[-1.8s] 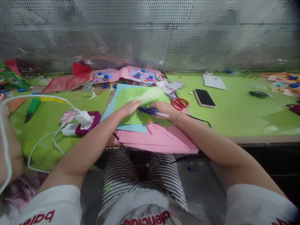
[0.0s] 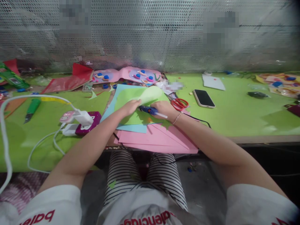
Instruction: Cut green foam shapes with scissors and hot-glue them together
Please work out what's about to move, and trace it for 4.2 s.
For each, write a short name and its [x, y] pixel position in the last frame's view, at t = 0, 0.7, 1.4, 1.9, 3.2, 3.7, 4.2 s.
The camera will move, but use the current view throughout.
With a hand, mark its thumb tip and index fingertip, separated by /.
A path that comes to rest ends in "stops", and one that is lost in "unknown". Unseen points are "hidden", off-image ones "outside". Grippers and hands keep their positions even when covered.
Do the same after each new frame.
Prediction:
left hand: [143, 99]/[142, 105] [142, 98]/[142, 104] [143, 100]/[140, 108] [143, 101]/[137, 107] [142, 100]/[136, 106] stops

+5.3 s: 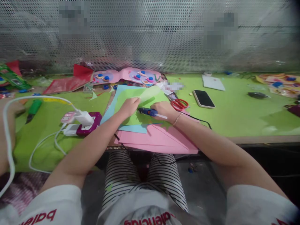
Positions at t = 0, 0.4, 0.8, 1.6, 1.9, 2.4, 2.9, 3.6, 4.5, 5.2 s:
blue hot glue gun: [150, 112] [149, 110] [151, 109] [152, 109] [151, 108] [151, 107] [152, 105] [149, 113] [149, 112] [150, 107]
light green petal-shaped cutout: [149, 94] [148, 95] [149, 94] [150, 95] [149, 95] [149, 95] [149, 93] [146, 92] [144, 88] [144, 89]
left hand: [140, 98]/[136, 105] [141, 99]/[136, 106] [141, 99]/[137, 107] [141, 99]/[137, 106] [141, 99]/[137, 106] [141, 99]/[137, 106] [140, 98]/[135, 105] [138, 96]/[135, 103] [136, 93]/[132, 101] [136, 93]/[132, 101]

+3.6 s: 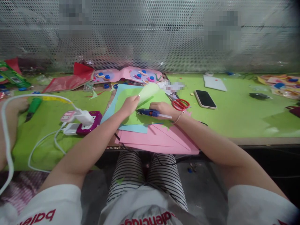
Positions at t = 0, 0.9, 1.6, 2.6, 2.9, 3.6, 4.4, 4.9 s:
blue hot glue gun: [150, 112] [150, 112] [151, 106] [160, 95] [159, 95] [149, 110] stops
light green petal-shaped cutout: [147, 92] [145, 88] [146, 88] [134, 80] [138, 84] [147, 95] [147, 92] [148, 93]
left hand: [139, 96]/[135, 102] [137, 92]/[133, 100] [137, 92]/[133, 101] [128, 85]/[131, 88] unknown
right hand: [152, 115]/[152, 114] [152, 114]/[153, 114] [153, 110]/[155, 110] [158, 100]/[158, 99] [156, 100]/[157, 99] [150, 113]/[151, 112] [152, 114]/[155, 115] [152, 113]/[153, 112]

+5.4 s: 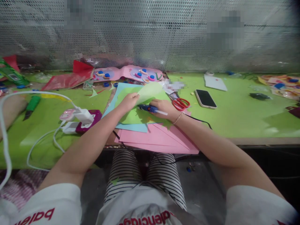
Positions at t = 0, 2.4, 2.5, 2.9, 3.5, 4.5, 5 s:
right hand: [151, 111]/[151, 109] [152, 112]/[154, 112] [153, 112]/[155, 111] [153, 110]/[155, 112] [153, 110]/[157, 111] [152, 111]/[156, 112] [151, 110]/[154, 111]

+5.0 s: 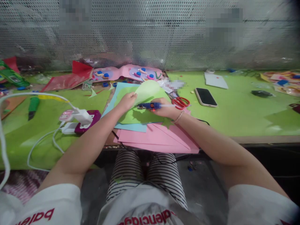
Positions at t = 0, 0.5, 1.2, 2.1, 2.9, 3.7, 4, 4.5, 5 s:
light green petal-shaped cutout: [146, 90] [146, 90] [138, 79] [147, 93] [143, 94] stops
left hand: [137, 94]/[138, 98] [137, 94]/[137, 99] [129, 84]/[131, 84] [139, 97]/[138, 103] [136, 97]/[132, 102] stops

